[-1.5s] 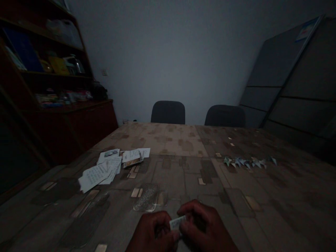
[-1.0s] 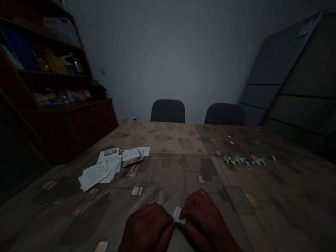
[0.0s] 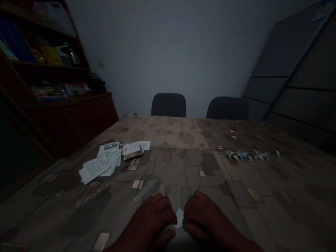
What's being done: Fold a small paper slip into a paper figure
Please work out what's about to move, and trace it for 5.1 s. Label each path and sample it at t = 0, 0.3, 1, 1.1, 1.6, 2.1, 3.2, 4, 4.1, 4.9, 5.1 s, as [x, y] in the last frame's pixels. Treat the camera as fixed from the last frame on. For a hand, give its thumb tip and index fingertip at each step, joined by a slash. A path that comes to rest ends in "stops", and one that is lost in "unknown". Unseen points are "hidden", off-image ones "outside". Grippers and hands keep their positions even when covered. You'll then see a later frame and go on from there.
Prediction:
small white printed paper slip: [180, 218] [180, 216] [180, 215] [179, 215] [179, 216] [179, 215] [181, 216] [179, 217] [177, 211] [177, 207] [184, 210]
left hand: [170, 228]/[175, 227] [172, 222]/[174, 228] [171, 220]/[174, 222] [171, 220]/[174, 223] [165, 219]/[171, 221] [176, 219]/[177, 225] [171, 222]/[174, 226] [175, 221]/[174, 230] [177, 215]/[170, 227] unknown
right hand: [185, 221]/[186, 231] [188, 222]/[187, 228] [190, 219]/[186, 219] [191, 219]/[186, 219] [191, 219]/[185, 217] [191, 219]/[186, 217] [194, 223]/[185, 212] [184, 220]/[180, 212] [184, 213]/[182, 206] [182, 211]/[184, 213] [188, 211]/[189, 212]

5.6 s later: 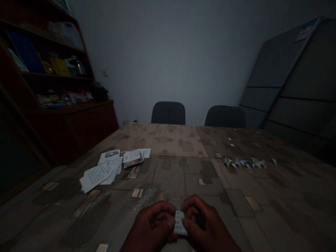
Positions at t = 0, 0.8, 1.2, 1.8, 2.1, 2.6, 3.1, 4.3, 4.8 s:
left hand: [177, 220]/[177, 218] [177, 234]/[180, 229] [176, 226]/[178, 231] [183, 224]/[178, 231] [181, 230]/[180, 233] [183, 224]/[178, 232] [181, 226]/[182, 230] [175, 226]/[180, 227] [176, 225]/[181, 228]
right hand: [185, 222]/[184, 217] [187, 222]/[185, 228] [194, 229]/[185, 228] [194, 226]/[187, 229] [194, 226]/[187, 230] [195, 226]/[187, 229] [192, 245]/[187, 235] [194, 236]/[190, 234] [193, 244]/[189, 232]

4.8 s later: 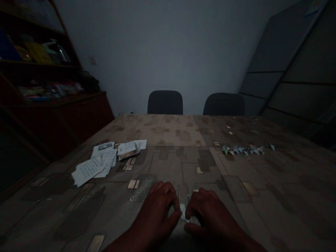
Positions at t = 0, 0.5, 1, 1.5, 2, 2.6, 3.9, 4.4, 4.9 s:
small white printed paper slip: [183, 211] [182, 210] [182, 208] [182, 209] [181, 207] [181, 209] [180, 210] [180, 199] [177, 198]
left hand: [174, 212]/[178, 214] [173, 211]/[177, 212] [172, 211]/[177, 212] [171, 211]/[177, 211] [173, 216]/[184, 213] [175, 215]/[181, 212] [167, 205]/[175, 204] [178, 200]/[180, 205] [180, 198]/[177, 204]
right hand: [190, 227]/[186, 217] [192, 216]/[189, 217] [189, 216]/[187, 216] [193, 218]/[186, 214] [192, 216]/[186, 213] [186, 219]/[190, 224] [190, 217]/[179, 206] [181, 198]/[189, 198] [181, 204]/[184, 203]

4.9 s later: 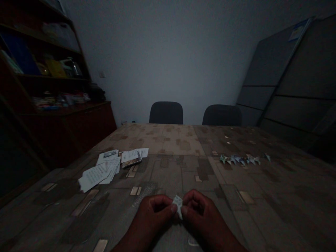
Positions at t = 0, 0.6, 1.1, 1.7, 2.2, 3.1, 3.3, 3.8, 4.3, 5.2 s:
small white printed paper slip: [177, 205] [175, 205] [174, 205] [175, 205] [175, 208] [176, 207] [177, 206] [178, 204] [177, 214] [177, 212]
left hand: [180, 205]/[177, 212] [175, 205]/[171, 215] [173, 203]/[169, 214] [173, 204]/[169, 216] [178, 214]/[173, 219] [176, 213]/[170, 219] [175, 209]/[172, 214] [178, 214]/[176, 212] [178, 222]/[170, 223] [175, 218]/[173, 226]
right hand: [181, 211]/[184, 211] [180, 217]/[183, 224] [178, 225]/[179, 226] [176, 217]/[182, 228] [175, 217]/[181, 229] [177, 216]/[183, 227] [176, 217]/[183, 227] [177, 215]/[183, 226] [182, 216]/[179, 205] [181, 214]/[181, 217]

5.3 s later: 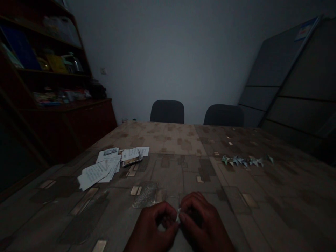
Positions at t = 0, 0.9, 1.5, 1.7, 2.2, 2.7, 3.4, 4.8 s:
left hand: [177, 221]/[174, 227] [177, 215]/[173, 223] [176, 220]/[172, 226] [178, 220]/[172, 226] [184, 222]/[179, 227] [178, 206]/[180, 226] [184, 228]/[181, 218] [179, 211]/[175, 221]
right hand: [182, 213]/[183, 220] [182, 215]/[181, 213] [181, 210]/[183, 221] [180, 213]/[182, 222] [184, 210]/[186, 218] [186, 203]/[188, 214] [183, 211]/[183, 218] [187, 215]/[180, 221]

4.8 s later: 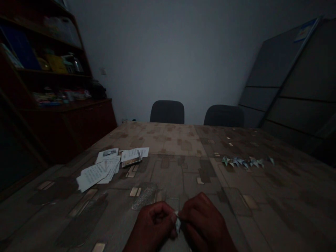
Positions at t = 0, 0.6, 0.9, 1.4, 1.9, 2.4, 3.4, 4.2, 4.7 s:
small white printed paper slip: [177, 222] [174, 222] [178, 219] [178, 220] [178, 214] [179, 217] [179, 221] [177, 215] [177, 220]
right hand: [187, 217]/[180, 223] [183, 219]/[174, 220] [185, 211]/[183, 218] [183, 216]/[184, 223] [183, 206]/[185, 220] [185, 212]/[185, 221] [181, 213]/[184, 223] [184, 213]/[183, 219] [181, 215]/[183, 224]

